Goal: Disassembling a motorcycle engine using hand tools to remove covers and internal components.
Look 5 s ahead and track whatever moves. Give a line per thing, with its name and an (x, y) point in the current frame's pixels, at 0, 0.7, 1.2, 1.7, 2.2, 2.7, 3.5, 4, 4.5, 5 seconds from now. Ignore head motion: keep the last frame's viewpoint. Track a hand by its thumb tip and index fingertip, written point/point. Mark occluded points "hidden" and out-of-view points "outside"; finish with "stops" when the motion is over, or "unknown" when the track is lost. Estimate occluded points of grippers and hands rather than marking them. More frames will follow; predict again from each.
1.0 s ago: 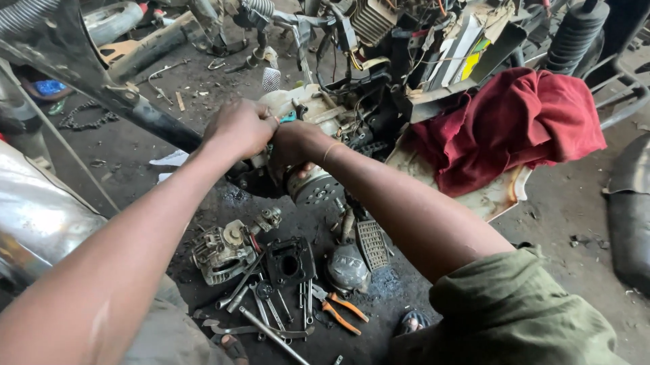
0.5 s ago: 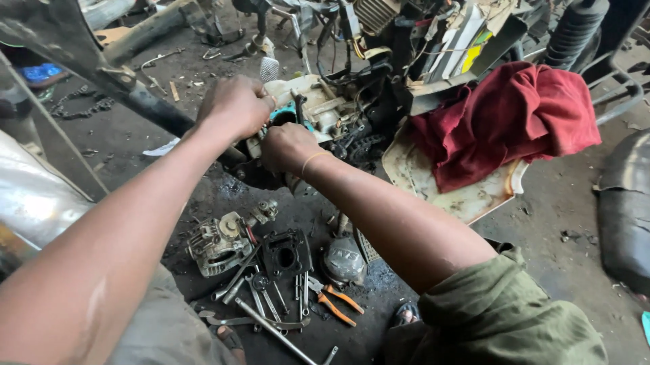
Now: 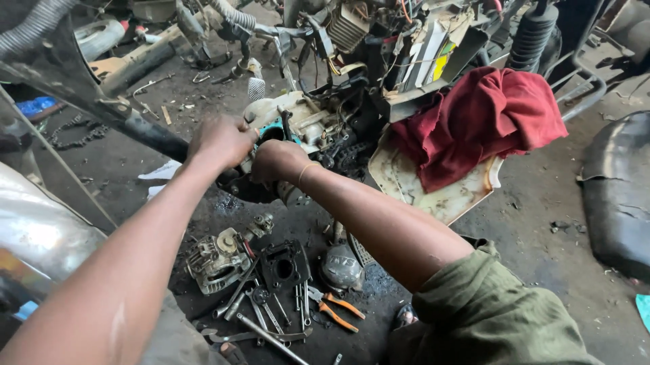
L-shaped metal socket wrench: (276, 343) (276, 343) (276, 343) (276, 343) (276, 343) (276, 343) (276, 343) (276, 343) (276, 348) (288, 325)
small metal socket: hidden hidden hidden hidden hidden hidden hidden hidden (373, 243) (335, 218)
left hand: (255, 135)/(256, 139) (263, 133)/(259, 137) (274, 125)/(265, 129) (269, 135)/(264, 142) (270, 147)/(269, 153) (292, 163)/(280, 158) (302, 171)/(285, 170) (261, 200)/(267, 212) outside (329, 240)/(327, 262)
right hand: (259, 181)/(265, 166) (252, 174)/(265, 159) (262, 167)/(257, 157) (259, 153)/(269, 162) (260, 128)/(252, 131) (505, 249)/(498, 260) (520, 318)/(518, 316) (444, 328)/(426, 330) (370, 256)/(362, 255) (338, 224)/(333, 210)

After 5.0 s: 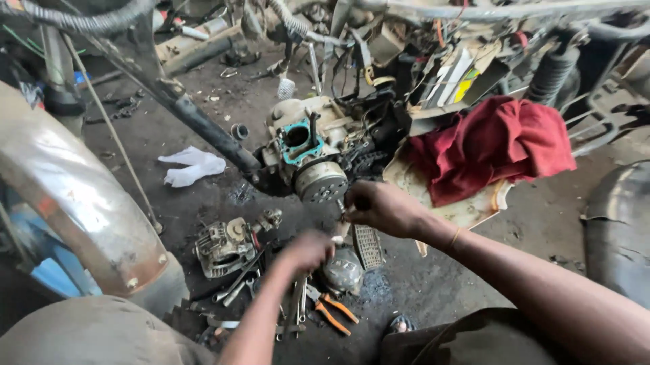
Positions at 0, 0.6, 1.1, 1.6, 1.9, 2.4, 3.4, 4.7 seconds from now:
L-shaped metal socket wrench: (284, 315) (329, 253) (342, 173) (368, 188) (381, 185) (397, 179) (410, 183) (419, 177)
small metal socket: (347, 213) (295, 189) (285, 170) (291, 169) (291, 171) (308, 193) hidden (333, 193)
left hand: (337, 235)/(331, 257) (288, 169)/(306, 187) (265, 158)/(287, 168) (282, 156)/(299, 169) (281, 153)/(300, 168) (306, 169)/(312, 188) (317, 190)/(325, 196) (336, 208)/(342, 204)
right hand: (350, 219)/(346, 206) (332, 188)/(336, 182) (334, 176)/(346, 202) (342, 192)/(358, 197) (339, 204)/(355, 196) (339, 214)/(362, 207) (343, 220)/(362, 215) (356, 220)/(385, 213)

